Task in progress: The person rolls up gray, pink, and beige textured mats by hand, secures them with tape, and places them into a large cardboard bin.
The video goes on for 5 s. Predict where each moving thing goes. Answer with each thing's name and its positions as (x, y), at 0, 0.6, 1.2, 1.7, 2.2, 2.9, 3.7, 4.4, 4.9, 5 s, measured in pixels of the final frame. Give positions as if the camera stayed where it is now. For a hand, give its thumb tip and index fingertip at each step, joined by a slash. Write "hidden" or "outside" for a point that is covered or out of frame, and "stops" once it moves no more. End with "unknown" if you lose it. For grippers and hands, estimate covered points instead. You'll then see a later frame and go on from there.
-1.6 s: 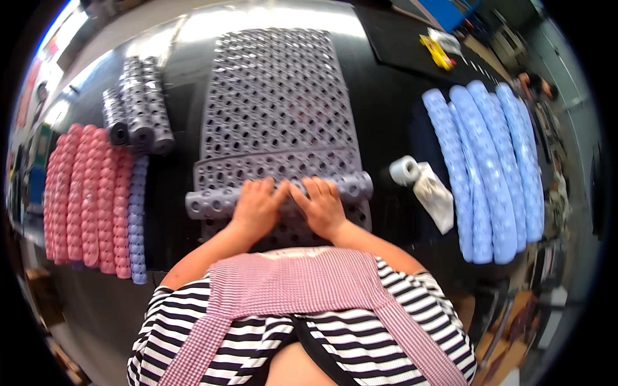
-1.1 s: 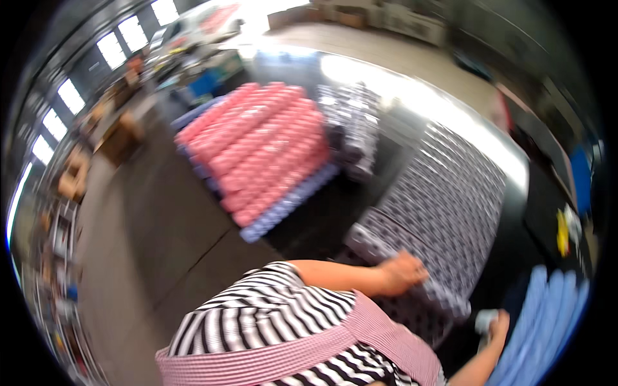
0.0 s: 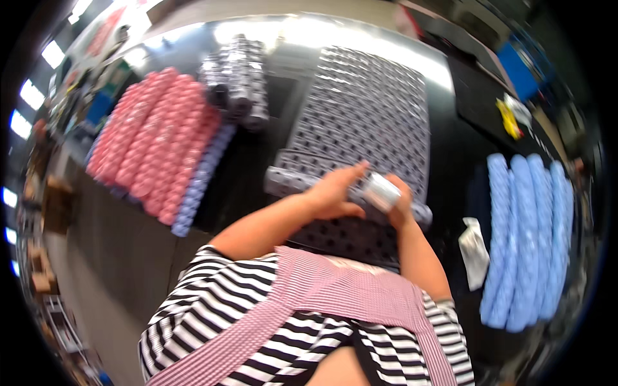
gray perforated bath mat: (348, 193) (356, 199) (348, 209) (355, 172) (363, 146) (375, 172) (368, 160) (362, 179) (366, 139) (367, 135)
roll of clear tape: (380, 192) (369, 212) (354, 228) (374, 182) (379, 138) (378, 191) (386, 132) (371, 187) (381, 128) (373, 144)
left hand: (358, 214)/(364, 165) (376, 198)/(376, 194) (344, 191)/(347, 180) (351, 197)/(360, 159) (365, 148)/(368, 136) (362, 190)/(370, 170) (351, 180)/(364, 145) (347, 176)/(346, 166) (354, 161)/(360, 126) (354, 153)/(359, 123)
right hand: (385, 183)/(378, 185) (363, 202)/(372, 185) (348, 225)/(370, 181) (378, 174)/(374, 168) (387, 133)/(378, 133) (373, 188)/(380, 172) (388, 131)/(382, 130) (363, 189)/(364, 175) (380, 129)/(375, 124) (371, 144)/(368, 135)

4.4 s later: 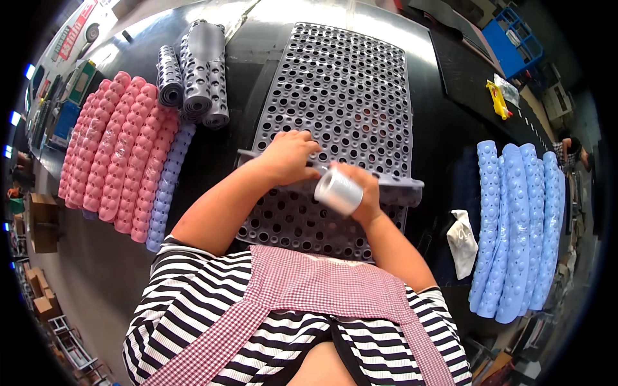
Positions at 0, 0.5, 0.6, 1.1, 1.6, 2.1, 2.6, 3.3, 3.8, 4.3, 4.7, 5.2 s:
gray perforated bath mat: (330, 178) (333, 128) (335, 124) (332, 98) (177, 65) stops
gray perforated bath mat: (336, 125) (336, 125) (336, 125) (336, 125) (336, 125) (336, 125) (340, 136) (339, 130) (337, 126) (335, 135) stops
roll of clear tape: (339, 191) (348, 116) (339, 136) (394, 226) (425, 224) (438, 231) stops
left hand: (314, 173)/(312, 162) (323, 152)/(326, 113) (322, 142)/(326, 109) (331, 118)/(317, 93) (185, 60)/(170, 55) (231, 185)/(222, 170) (259, 213)/(251, 199) (238, 202)/(254, 201) (301, 214)/(308, 197) (295, 235)/(301, 226) (293, 232)/(296, 226) (293, 217)/(282, 212)
right hand: (333, 187)/(333, 171) (348, 116)/(343, 110) (339, 134)/(336, 124) (390, 217)/(389, 213) (429, 221)/(428, 216) (418, 242)/(419, 240) (397, 237)/(402, 244) (427, 231)/(415, 223) (371, 230)/(375, 206) (366, 246)/(367, 236) (366, 239)/(368, 236) (368, 229)/(378, 230)

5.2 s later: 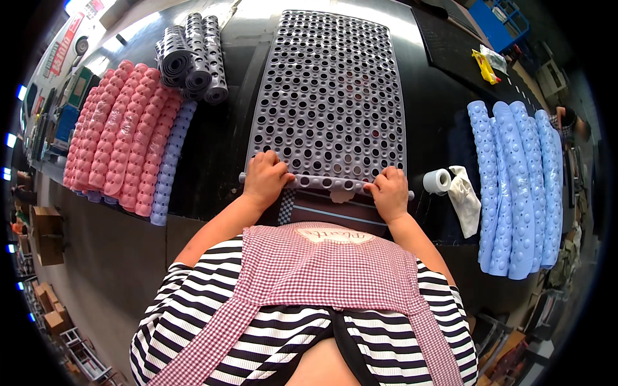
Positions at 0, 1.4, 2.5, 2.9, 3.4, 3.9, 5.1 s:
gray perforated bath mat: (330, 96) (336, 77) (330, 92) (335, 109) (334, 99) (336, 112) (341, 118)
left hand: (293, 178)/(282, 174) (327, 117)/(310, 95) (312, 148)/(321, 134) (332, 157)/(328, 124) (335, 133)/(333, 111) (329, 143)/(330, 133) (336, 142)/(344, 114)
right hand: (368, 186)/(378, 187) (366, 127)/(377, 103) (365, 159)/(370, 140) (366, 162)/(374, 141) (353, 135)/(362, 108) (362, 157)/(365, 143) (350, 145)/(360, 118)

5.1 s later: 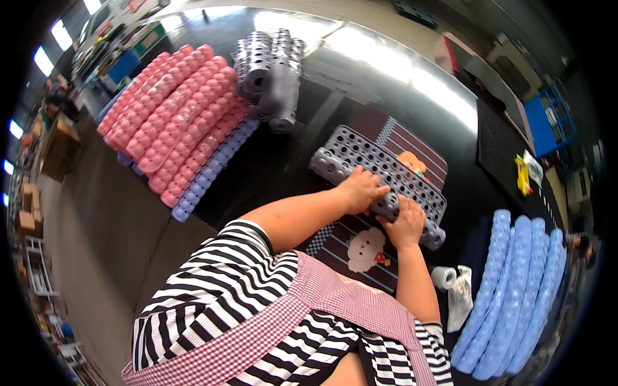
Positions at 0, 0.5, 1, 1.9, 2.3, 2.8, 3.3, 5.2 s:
gray perforated bath mat: (381, 188) (359, 233) (367, 221) (366, 220) (360, 218) (359, 218) (361, 229) (375, 199)
roll of clear tape: (443, 277) (443, 277) (443, 277) (385, 224) (379, 225) (370, 242) (358, 270) (388, 214)
left hand: (371, 212)/(387, 189) (336, 246)/(354, 233) (345, 240)/(371, 219) (352, 243)/(372, 213) (366, 230)/(373, 222) (382, 218)/(383, 212) (357, 221)/(367, 213) (355, 213)/(365, 190)
right hand: (382, 219)/(401, 198) (355, 258)/(374, 235) (397, 236)/(410, 216) (384, 217)/(382, 216) (378, 217)/(374, 218) (382, 221)/(384, 204) (353, 256)/(391, 223) (399, 198)/(387, 196)

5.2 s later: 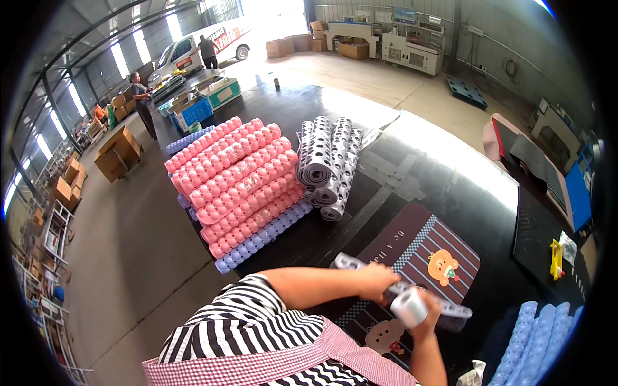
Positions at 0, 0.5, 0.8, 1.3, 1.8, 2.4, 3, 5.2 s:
gray perforated bath mat: (403, 292) (399, 292) (411, 271) (399, 303) (412, 278) (430, 252) (430, 240) (301, 145)
roll of clear tape: (409, 308) (417, 294) (436, 253) (385, 338) (422, 279) (417, 273) (435, 363) (457, 382)
brown striped cartoon mat: (410, 285) (410, 285) (410, 285) (410, 285) (410, 285) (410, 285) (410, 285) (416, 299)
left hand: (381, 303)/(396, 283) (389, 296)/(397, 290) (395, 291)/(411, 263) (379, 306)/(395, 285) (391, 288)/(405, 273) (409, 257)/(427, 237) (418, 255)/(419, 233) (354, 286)/(356, 269)
right hand: (424, 295)/(414, 291) (429, 285)/(420, 284) (447, 251)/(439, 247) (382, 335)/(389, 319) (417, 277)/(424, 266) (416, 274)/(420, 259) (443, 357)/(439, 353) (446, 347)/(452, 341)

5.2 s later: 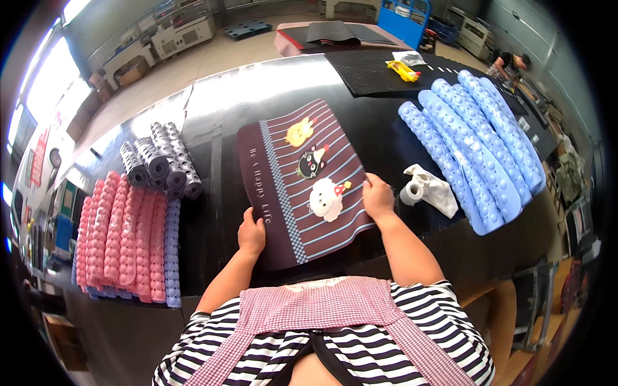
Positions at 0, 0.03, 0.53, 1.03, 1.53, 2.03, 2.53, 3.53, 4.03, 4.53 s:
brown striped cartoon mat: (304, 179) (304, 175) (305, 176) (325, 176) stops
beige perforated bath mat: hidden hidden hidden (466, 336) (466, 336) (466, 336) (466, 336) (510, 355) (505, 382) (510, 370)
left hand: (259, 218)/(248, 208) (258, 217)/(248, 207) (258, 213)/(247, 204) (258, 221)/(252, 207) (394, 263)/(405, 258) (444, 335)/(446, 333) (430, 332)/(424, 329) (456, 321)/(451, 320) (474, 339)/(472, 330) (484, 318)/(489, 307)
right hand: (365, 181)/(366, 175) (366, 186)/(366, 179) (366, 196)/(369, 190) (391, 291)/(395, 284) (426, 366)/(427, 366) (417, 363)/(414, 363) (425, 348)/(416, 347) (531, 361)/(532, 360) unknown

